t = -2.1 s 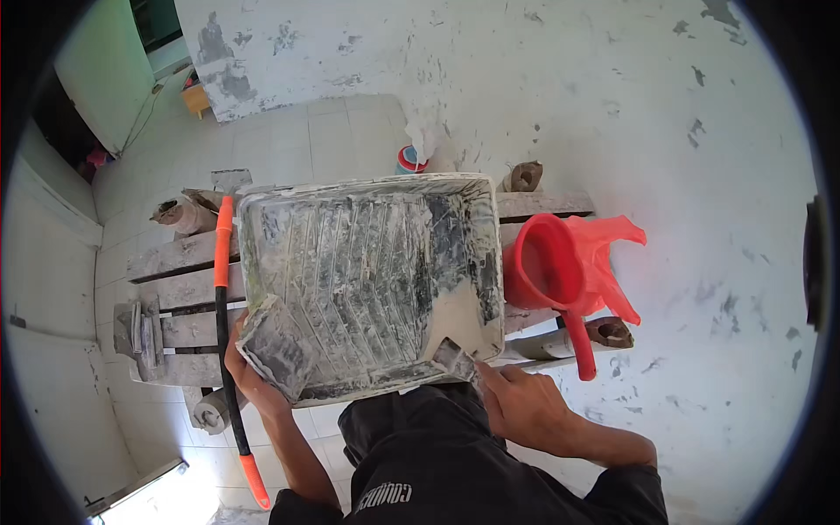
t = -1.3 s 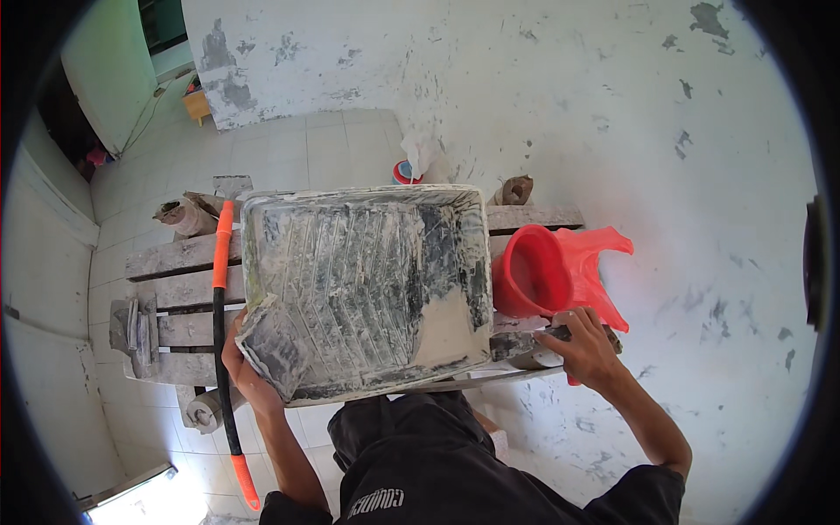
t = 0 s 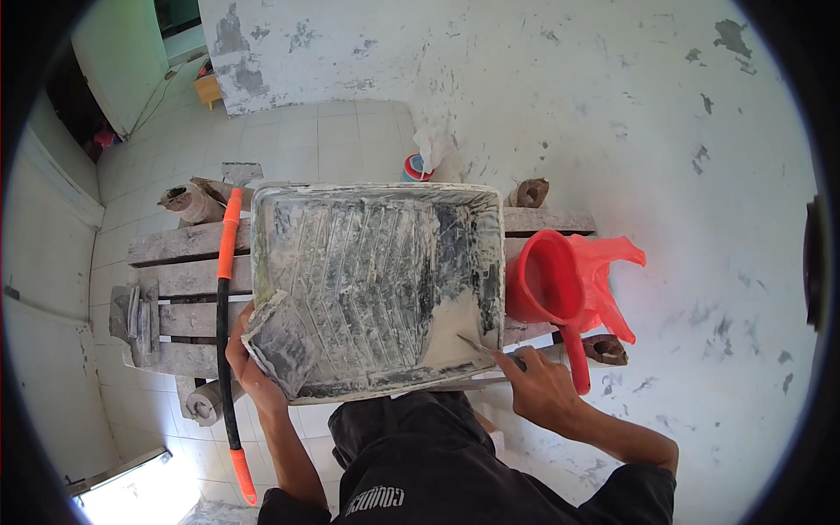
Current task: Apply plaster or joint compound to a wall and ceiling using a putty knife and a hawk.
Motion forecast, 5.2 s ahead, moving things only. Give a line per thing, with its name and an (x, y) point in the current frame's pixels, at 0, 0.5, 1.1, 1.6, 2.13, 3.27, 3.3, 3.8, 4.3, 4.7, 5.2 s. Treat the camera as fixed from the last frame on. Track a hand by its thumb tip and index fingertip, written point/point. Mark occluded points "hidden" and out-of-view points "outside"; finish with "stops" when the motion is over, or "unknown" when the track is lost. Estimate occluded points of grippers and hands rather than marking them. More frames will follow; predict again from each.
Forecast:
putty knife with black handle: (493, 352) (493, 349) (485, 356) (487, 346) (486, 334) (484, 333) (482, 340) (481, 356) (490, 348) (491, 337) (482, 339)
right hand: (513, 381)/(500, 349) (506, 390)/(498, 350) (507, 375)/(487, 356) (503, 379)/(483, 353) (504, 381)/(487, 348) (505, 371)/(486, 343) (504, 373)/(485, 346) (505, 389)/(487, 357) (515, 383)/(499, 354) (512, 362)/(495, 345) (501, 366)/(484, 348)

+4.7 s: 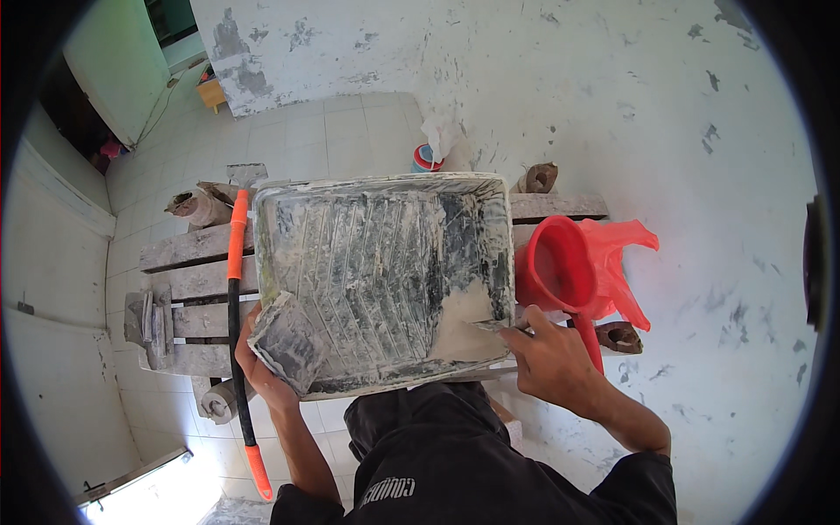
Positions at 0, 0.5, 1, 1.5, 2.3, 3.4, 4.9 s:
putty knife with black handle: (503, 328) (494, 331) (493, 334) (520, 341) (508, 355) hidden hidden
rectangular hawk trowel: (289, 344) (289, 342) (289, 324) (294, 321) (287, 323) hidden outside
left hand: (263, 342)/(269, 307) (263, 340)/(268, 308) (264, 318)/(272, 295) (267, 311)/(278, 292) (262, 315)/(271, 294) (450, 435)/(473, 463) outside
right hand: (525, 354)/(507, 337) (513, 358)/(496, 339) (514, 351)/(497, 340) (537, 360)/(528, 336) (533, 373)/(529, 356) (526, 498)/(525, 489) outside

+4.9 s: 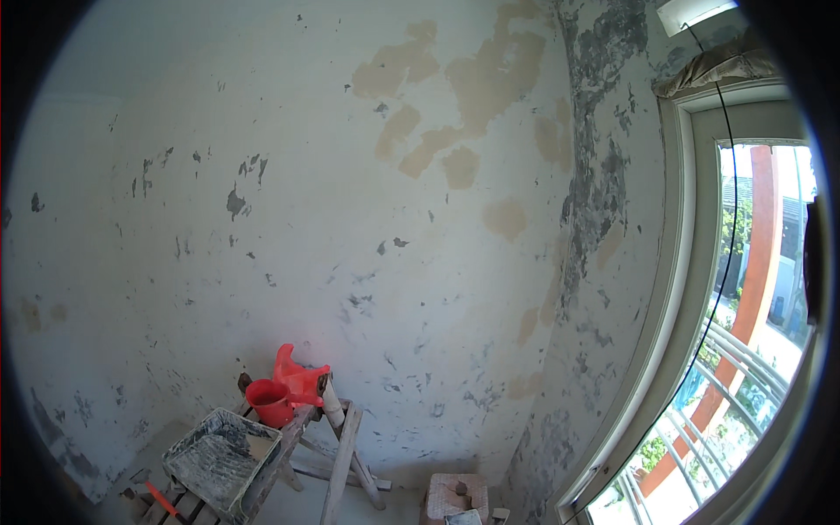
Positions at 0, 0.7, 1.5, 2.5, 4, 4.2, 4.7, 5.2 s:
putty knife with black handle: hidden hidden (376, 500) (296, 474) (477, 434) (505, 455) (525, 442) (536, 255)
rectangular hawk trowel: (463, 518) (431, 503) outside (275, 482) (326, 452) (346, 450) (378, 393) (403, 202)
left hand: outside outside outside (275, 485)/(284, 483) (311, 448)/(331, 443) (333, 445)/(352, 444) (362, 390)/(374, 387) (395, 203)/(397, 199)
right hand: outside (431, 520)/(424, 519) (377, 522)/(366, 520) (307, 474)/(302, 467) (485, 432)/(472, 439) (512, 453)/(502, 458) (529, 453)/(521, 459) (543, 252)/(539, 267)

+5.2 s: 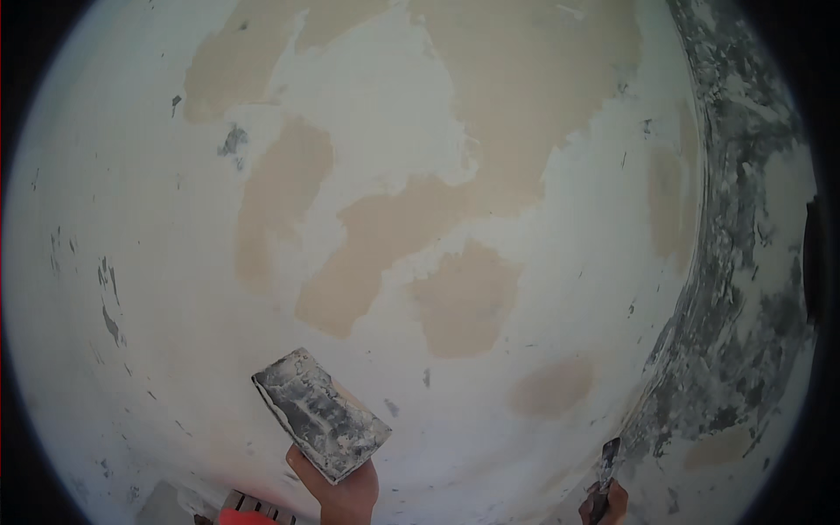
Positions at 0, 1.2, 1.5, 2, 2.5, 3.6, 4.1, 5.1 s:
putty knife with black handle: (605, 476) (643, 369) (659, 361) (549, 159) (516, 216) (496, 169) (484, 257) hidden
rectangular hawk trowel: (320, 415) (488, 116) (581, 281) (346, 244) (322, 316) (337, 429) (359, 450) hidden
left hand: (297, 432)/(307, 399) (478, 120)/(456, 112) (565, 290)/(570, 258) (311, 245)/(303, 227) (306, 308)/(300, 305) (319, 429)/(308, 406) (341, 447)/(321, 414) (391, 445)/(382, 425)
right hand: (620, 479)/(605, 503) (659, 366)/(629, 383) (674, 359)/(648, 378) (555, 203)/(559, 144) (514, 266)/(518, 206) (502, 229)/(504, 170) (484, 304)/(488, 258) (510, 515)/(517, 502)

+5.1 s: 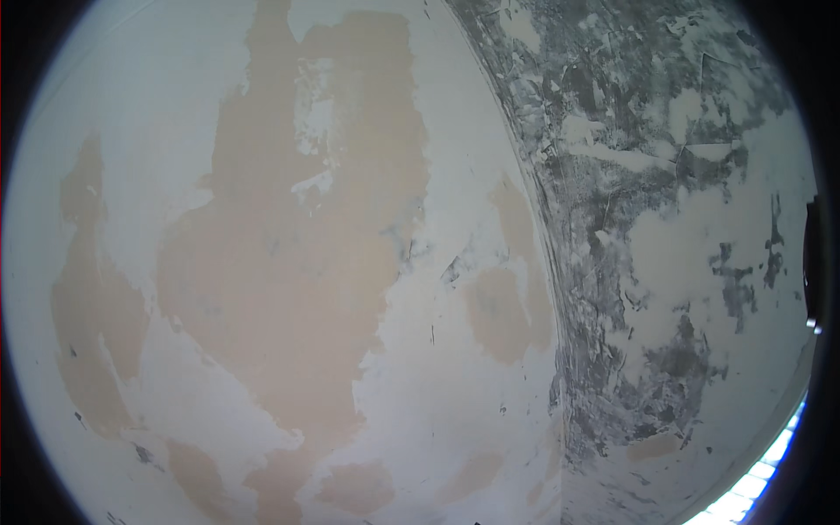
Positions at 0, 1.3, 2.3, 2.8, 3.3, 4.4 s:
putty knife with black handle: hidden (465, 277) (451, 328) (441, 390) outside hidden
right hand: outside (480, 307)/(486, 270) (467, 358)/(470, 323) (444, 415)/(454, 379) outside unknown

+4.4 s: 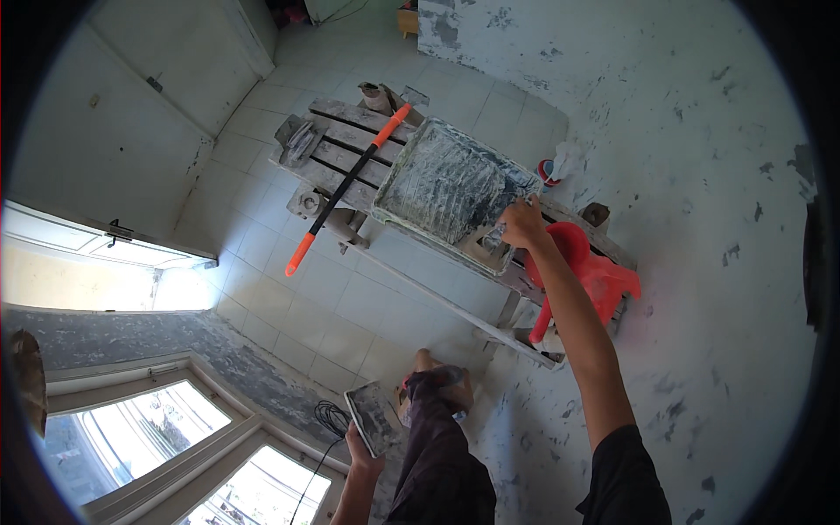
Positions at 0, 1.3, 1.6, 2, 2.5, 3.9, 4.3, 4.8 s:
putty knife with black handle: (501, 232) (693, 482) hidden hidden hidden hidden hidden hidden
rectangular hawk trowel: (373, 419) (707, 414) (707, 520) outside outside outside outside outside
left hand: (360, 419)/(370, 408) (698, 441)/(716, 415) (718, 505)/(724, 499) outside outside outside stops
right hand: (509, 229)/(502, 224) (682, 487)/(697, 480) unknown

